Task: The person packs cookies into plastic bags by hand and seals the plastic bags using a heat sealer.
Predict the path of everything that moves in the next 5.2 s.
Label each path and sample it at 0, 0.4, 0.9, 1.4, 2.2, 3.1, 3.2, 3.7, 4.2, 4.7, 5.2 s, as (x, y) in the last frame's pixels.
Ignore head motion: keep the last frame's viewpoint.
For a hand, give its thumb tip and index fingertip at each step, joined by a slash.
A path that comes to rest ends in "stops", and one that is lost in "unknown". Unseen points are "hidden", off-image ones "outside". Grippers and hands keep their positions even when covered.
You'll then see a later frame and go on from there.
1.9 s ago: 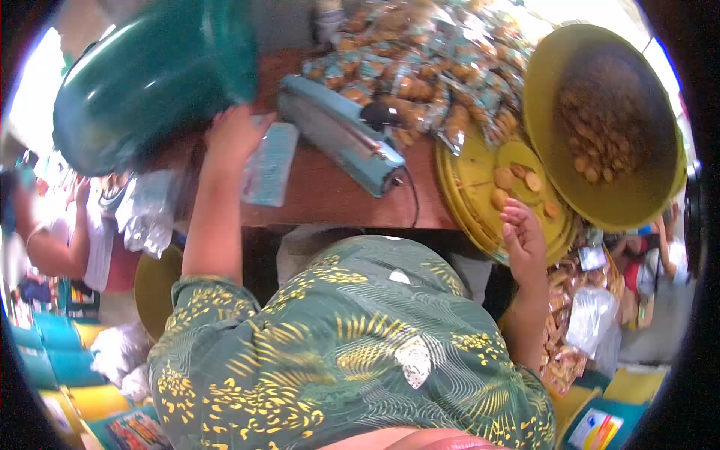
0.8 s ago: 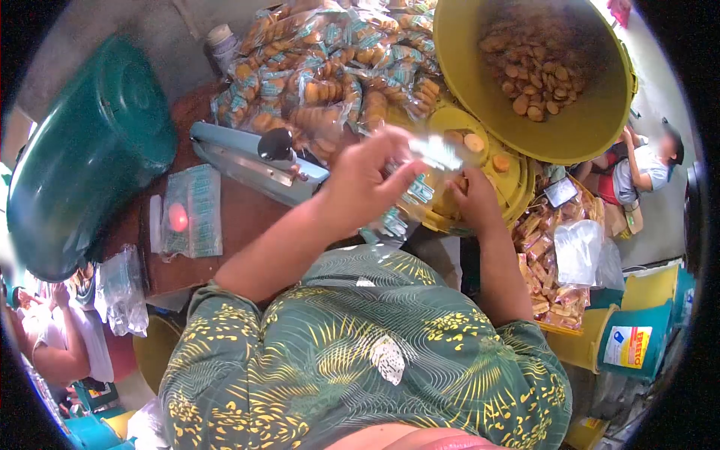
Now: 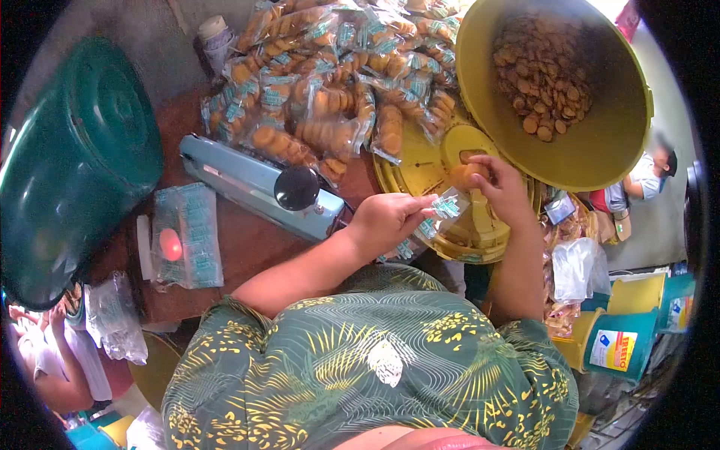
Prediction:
clear plastic bag with teal print: (433, 219) (426, 246) (420, 238) (423, 239) (413, 245) (422, 234) (423, 230) (422, 237) (424, 236) (424, 233) (429, 231)
small stack of round cookies: (467, 175) (458, 216) (493, 200) (456, 207) (426, 208) (431, 218) (432, 218) (432, 227) stops
pair of round cookies: (487, 165) (487, 165) (487, 165) (487, 165) (487, 165) (486, 165) (486, 168) (471, 159) (457, 194) (440, 211) hidden
left hand: (430, 215)/(434, 199) (434, 233)/(440, 210) (432, 223)/(436, 210) (433, 228)/(443, 202) (436, 239)/(433, 194) (435, 245)/(440, 223) (433, 244)/(442, 221) (437, 252)/(444, 226) (438, 253)/(446, 227) (437, 246)/(443, 218) (436, 252)/(443, 223)
right hand: (471, 180)/(470, 163) (463, 222)/(458, 203) (502, 207)/(500, 184) (456, 216)/(458, 195) (433, 214)/(443, 205) (492, 161)/(499, 160) (492, 172)/(499, 169) (470, 162)/(469, 157) (465, 190)/(465, 182) (448, 198)/(455, 197) (505, 211)/(510, 206)

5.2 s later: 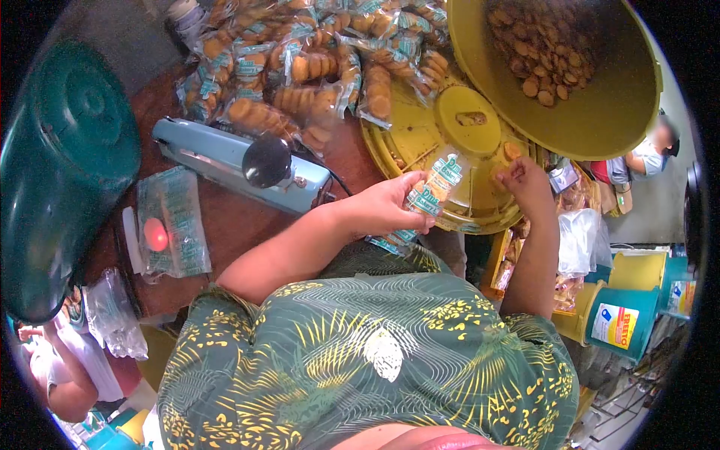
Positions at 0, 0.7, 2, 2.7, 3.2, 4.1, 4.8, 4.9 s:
clear plastic bag with teal print: (424, 200) (417, 202) (239, 221) (236, 223) (271, 339) hidden hidden hidden
clear plastic bag with teal print: hidden hidden hidden hidden hidden (144, 173) (425, 224) (421, 209)
round golden cookie: (503, 178) (436, 167) hidden hidden hidden hidden hidden hidden
left hand: (433, 224)/(440, 191) (435, 221)/(440, 185) (229, 227)/(236, 201) (226, 205)/(233, 186) (269, 361)/(278, 307) (139, 175)/(137, 180) (447, 220)/(448, 196) (434, 205)/(433, 187)
right hand: (507, 178)/(512, 173) (436, 172)/(445, 161) (252, 129)/(221, 94) (263, 158)/(245, 150) (294, 215)/(277, 186) (459, 195)/(459, 175) (472, 169)/(475, 146) (495, 156)/(501, 136)

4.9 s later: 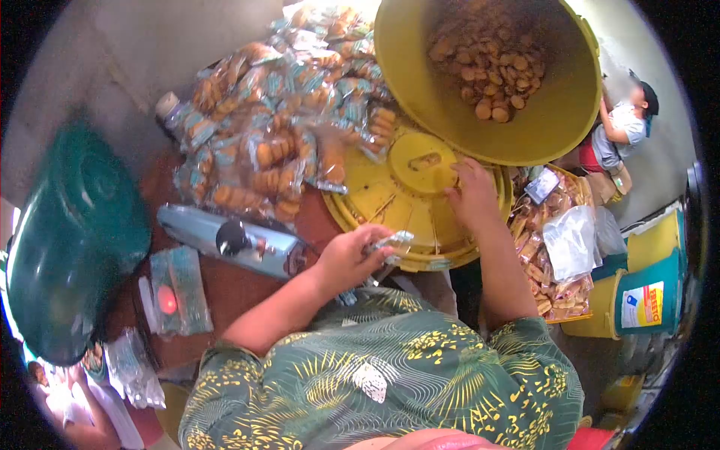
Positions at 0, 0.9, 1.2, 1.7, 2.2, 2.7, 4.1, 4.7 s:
clear plastic bag with teal print: (377, 256) (378, 242) (378, 251) (381, 252) (379, 251) (379, 249) (376, 255) (373, 252)
small stack of round cookies: hidden (457, 112) (425, 169) (419, 216) (419, 216) (419, 216) (419, 216) (385, 232)
left hand: (388, 251)/(385, 235) (371, 242)/(369, 231) (369, 241)/(371, 236) (374, 242)/(375, 239) (375, 244)/(373, 237) (374, 242)/(374, 236) (373, 242)/(379, 235) (377, 248)/(379, 223)
right hand: (450, 191)/(452, 169) (457, 110)/(471, 94) (428, 164)/(430, 140) (444, 216)/(452, 192) (442, 224)/(454, 197) (444, 215)/(461, 188) (443, 219)/(443, 205) (393, 237)/(398, 223)

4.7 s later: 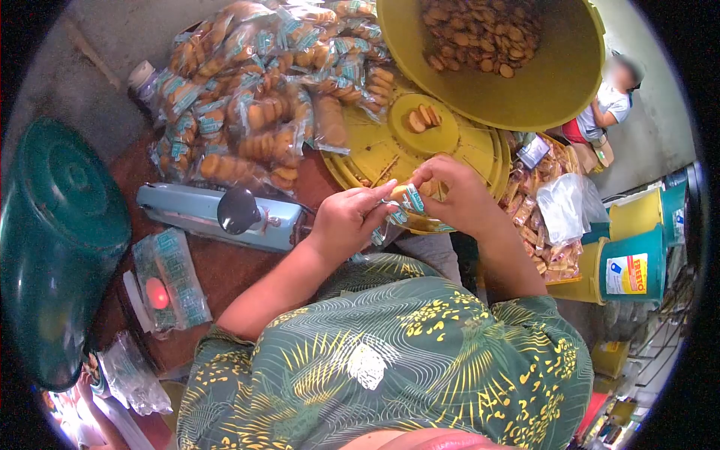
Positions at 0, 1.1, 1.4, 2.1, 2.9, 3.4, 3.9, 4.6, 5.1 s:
small stack of round cookies: (402, 193) (386, 192) (388, 193) (389, 194) (385, 197) (389, 200) (393, 204) hidden hidden
small stack of round cookies: hidden (428, 182) (429, 183) (429, 186) (431, 173) (425, 205) (424, 193) (394, 197) (396, 202)
left hand: (394, 211)/(395, 184) (392, 207)/(396, 188) (394, 209)/(398, 188) (393, 211)/(396, 191) (387, 210)/(394, 186) (396, 222)/(399, 196) (402, 218)/(407, 201) (405, 236)/(403, 194) (404, 236)/(403, 194)
right hand: (413, 199)/(417, 184) (429, 192)/(433, 170) (427, 198)/(430, 171) (425, 201)/(431, 171) (432, 188)/(433, 165) (436, 209)/(425, 193) (436, 196)/(432, 186) (400, 198)/(405, 183) (446, 163)/(455, 152)

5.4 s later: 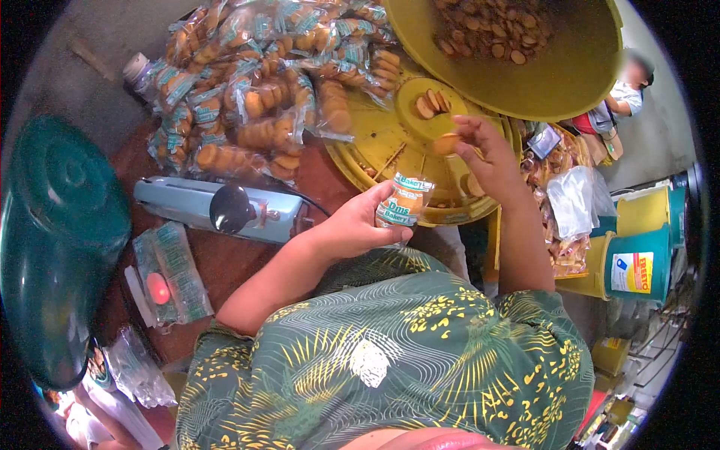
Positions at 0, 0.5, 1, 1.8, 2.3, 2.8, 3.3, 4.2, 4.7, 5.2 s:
clear plastic bag with teal print: (403, 206) (398, 204) (387, 203) (378, 186) (373, 188) (402, 208) (396, 194) (441, 255) (438, 325) (256, 261)
round golden cookie: (447, 144) (402, 167) (382, 173) hidden hidden hidden hidden hidden hidden hidden
pair of round cookies: (438, 101) (438, 101) (438, 101) (434, 116) (451, 139) (421, 181) (406, 172) hidden hidden hidden
left hand: (411, 236)/(413, 191) (408, 235)/(410, 196) (407, 221)/(405, 184) (369, 173)/(396, 170) (365, 178)/(395, 168) (415, 238)/(413, 193) (410, 221)/(406, 178) (362, 180)/(407, 172) (304, 224)/(381, 197) (258, 269)/(246, 232)
right hand: (454, 145)/(454, 134) (411, 174)/(416, 165) (391, 182)/(402, 174) (439, 116)/(435, 98) (450, 141)/(450, 127) (420, 178)/(414, 166) (415, 189)/(418, 169) (462, 204)/(454, 131) (433, 258)/(426, 158) (255, 206)/(242, 171)

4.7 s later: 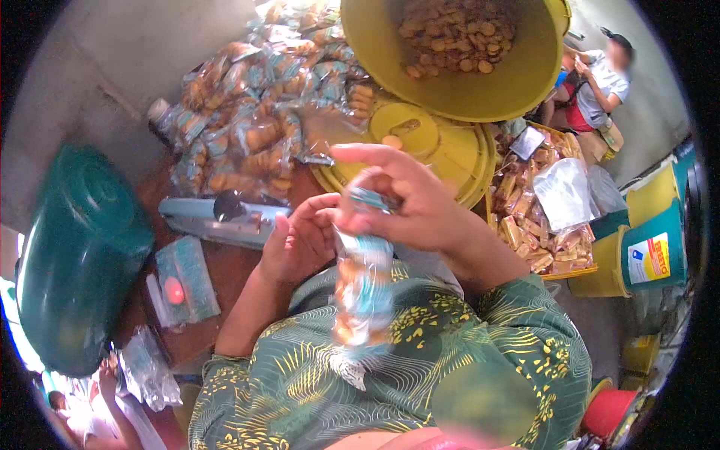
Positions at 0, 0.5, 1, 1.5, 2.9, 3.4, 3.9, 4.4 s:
clear plastic bag with teal print: (364, 276) (253, 259) (225, 259) (227, 258) hidden hidden hidden hidden
clear plastic bag with teal print: hidden hidden hidden hidden hidden (181, 274) (374, 242) (354, 215)
left hand: (271, 209)/(336, 194) (252, 262)/(247, 238) (216, 259)/(221, 240) (220, 239)/(222, 228) (181, 264)/(171, 259) (167, 254)/(165, 258) (367, 229)/(368, 203) (351, 214)/(344, 215)
right hand: (349, 217)/(333, 147) (252, 214)/(243, 188) (241, 203)/(223, 194) (240, 214)/(228, 209) (427, 205)/(426, 195) (428, 204)/(427, 196) (396, 241)/(389, 220) (374, 206)/(375, 198)

